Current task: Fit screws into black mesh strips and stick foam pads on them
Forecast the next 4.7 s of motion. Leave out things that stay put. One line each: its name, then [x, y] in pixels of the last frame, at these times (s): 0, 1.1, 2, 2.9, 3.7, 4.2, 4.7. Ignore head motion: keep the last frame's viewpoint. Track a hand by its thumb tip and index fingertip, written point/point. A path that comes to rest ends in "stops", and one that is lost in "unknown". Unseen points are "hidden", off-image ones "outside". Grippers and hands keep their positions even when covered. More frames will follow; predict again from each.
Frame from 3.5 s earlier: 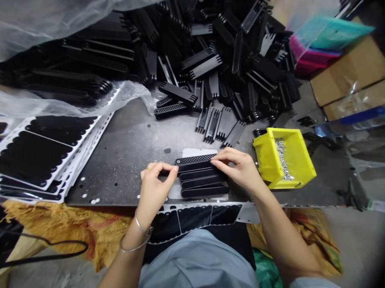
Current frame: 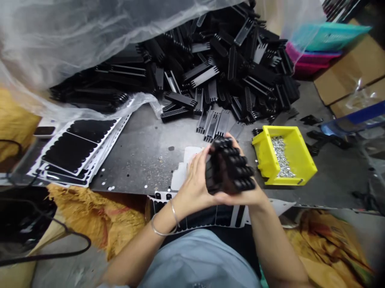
white backing sheet with few foam pads: [223, 203] [211, 215] [199, 218] [206, 222] [199, 212] [200, 221] [206, 218]
black foam pad: hidden [204, 221] [192, 183] [202, 180] [207, 180] stops
black foam pad: hidden [191, 218] [176, 217] [179, 220] [190, 234] [190, 174] [202, 174]
black foam pad: hidden [178, 230] [160, 224] [165, 224] [166, 228] [161, 221] [163, 216]
left hand: [225, 199]/[205, 148] [191, 189]/[184, 199] [182, 182]/[185, 182] [188, 180]/[184, 181] [180, 180]/[175, 178] [183, 173]/[185, 174] [186, 172]/[182, 179]

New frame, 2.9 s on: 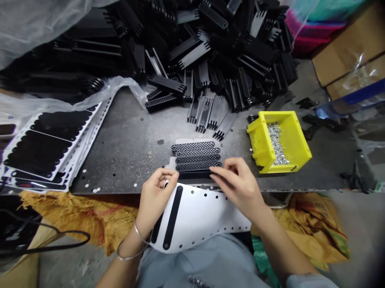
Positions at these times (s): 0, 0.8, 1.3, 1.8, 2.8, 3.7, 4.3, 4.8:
white backing sheet with few foam pads: [202, 216] [194, 207] [194, 216] [200, 212] [256, 233] [234, 223] [244, 227] [259, 216]
black foam pad: [173, 218] [183, 236] [183, 169] [195, 167] [199, 165] stops
black foam pad: [158, 224] [159, 228] [154, 221] [156, 215] hidden [223, 203] [233, 217] [245, 234]
left hand: [180, 175]/[176, 176] [172, 176]/[166, 174] [174, 168]/[177, 169] [178, 167]/[175, 174] [242, 256]/[249, 261] [228, 212]/[234, 192] [239, 240]/[250, 242] [240, 244]/[246, 260]
right hand: [212, 179]/[206, 173] [202, 227]/[195, 223] [186, 173]/[183, 170] [209, 169]/[204, 165] [260, 240]/[259, 233] [243, 229]/[234, 207] [241, 224]/[239, 229] unknown

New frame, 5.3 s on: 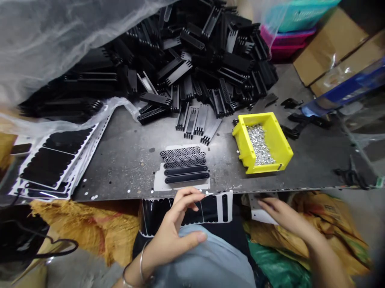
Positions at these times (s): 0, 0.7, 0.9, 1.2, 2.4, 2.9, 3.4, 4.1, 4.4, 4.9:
second bunch of black mesh strips: [185, 164] [185, 164] [185, 164] [185, 164] [185, 164] [185, 164] [189, 168] [182, 172] stops
white sheet full of black foam pads: [188, 211] [188, 211] [188, 211] [188, 211] [192, 219] [191, 218] stops
black foam pad: [198, 200] [168, 167] [168, 167] [169, 168] [183, 165] stops
black foam pad: hidden hidden hidden hidden [232, 220] hidden hidden [166, 165] [166, 165] [178, 161]
left hand: [206, 237]/[204, 199] [159, 168]/[165, 167] [161, 166]/[165, 168] [163, 166]/[164, 171] [221, 199]/[224, 200] [232, 192]/[232, 197] [196, 184]/[188, 148] [156, 169]/[160, 169] [161, 165]/[163, 169] [162, 164]/[161, 171]
right hand: [255, 205]/[252, 202] [172, 170]/[168, 169] [172, 169]/[167, 168] [171, 169]/[167, 169] [232, 201]/[224, 193] [248, 211]/[243, 205] [255, 187]/[255, 175] [170, 168]/[165, 168] [168, 167]/[164, 167] [195, 156]/[194, 157]

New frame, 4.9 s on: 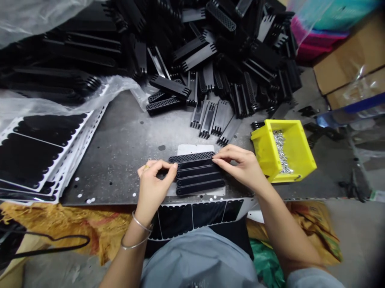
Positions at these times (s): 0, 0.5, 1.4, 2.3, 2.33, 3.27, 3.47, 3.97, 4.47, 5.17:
second bunch of black mesh strips: [197, 174] [197, 174] [197, 174] [197, 174] [197, 174] [201, 172] [165, 203] hidden hidden hidden
black foam pad: hidden [242, 212] [177, 160] [179, 160] [180, 160] hidden hidden hidden hidden hidden
left hand: [176, 165]/[174, 173] [217, 208]/[225, 207] [165, 159]/[171, 156] [171, 158]/[173, 160] [172, 159]/[173, 161] [207, 197]/[199, 153] [178, 235]/[139, 193] [99, 213]/[107, 208] unknown
right hand: [217, 160]/[215, 161] [247, 204]/[241, 195] [183, 161]/[172, 153] [178, 163]/[174, 163] [178, 164]/[175, 163] [212, 175]/[206, 153] [242, 177]/[232, 161] [228, 180]/[219, 169] [188, 124]/[196, 106] [232, 174]/[224, 167]

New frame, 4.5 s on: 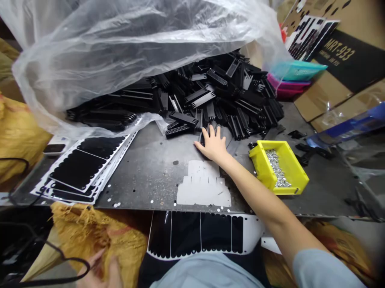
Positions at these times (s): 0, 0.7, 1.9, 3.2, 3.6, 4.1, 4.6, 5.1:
black mesh strip: hidden [209, 184] [209, 192] [210, 191] [209, 192] [207, 191] [207, 182] [207, 182]
black mesh strip: hidden [214, 175] [211, 184] [209, 184] [208, 185] [207, 184] [206, 176] [206, 176]
black mesh strip: hidden [208, 157] [208, 157] [207, 179] [206, 179] [205, 177] [205, 170] [205, 170]
black mesh strip: hidden [233, 151] [233, 151] [206, 163] [201, 169] [204, 169] [204, 166] [204, 166]
black mesh strip: hidden hidden hidden hidden hidden [215, 128] [220, 205] [208, 191]
right hand: [197, 144]/[203, 131] [235, 184]/[228, 178] [230, 186]/[219, 184] [211, 168]/[207, 169] [205, 171]/[199, 178] [222, 133]/[218, 127] [235, 194]/[229, 195] [274, 175]/[269, 168]

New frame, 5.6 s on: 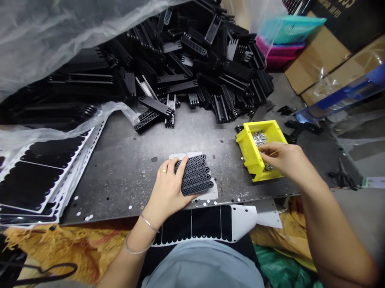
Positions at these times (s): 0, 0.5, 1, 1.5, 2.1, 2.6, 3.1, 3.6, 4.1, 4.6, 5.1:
black mesh strip: [194, 181] [186, 186] stops
black mesh strip: [192, 174] [184, 179] [186, 176] stops
black mesh strip: [191, 167] [184, 170] stops
black mesh strip: [196, 188] [188, 194] stops
pinch of small silver screws: [261, 150] [185, 172] [189, 174] stops
left hand: [198, 193]/[187, 156] [196, 196]/[174, 161] [166, 174]/[173, 170] [164, 174]/[169, 167] [167, 178]/[170, 166] [165, 180]/[172, 167] [164, 177]/[173, 169] [162, 178]/[173, 169] [158, 179]/[173, 169] [173, 177]/[177, 175] [168, 183]/[172, 176]
right hand: [263, 152]/[260, 151] [187, 181]/[180, 174] [196, 170]/[192, 168] [209, 163]/[205, 158] [195, 166]/[193, 164] [210, 172]/[204, 165] [195, 176]/[196, 176] [210, 182]/[206, 176] [202, 174]/[200, 172] [213, 183]/[207, 178] [212, 178]/[209, 175]

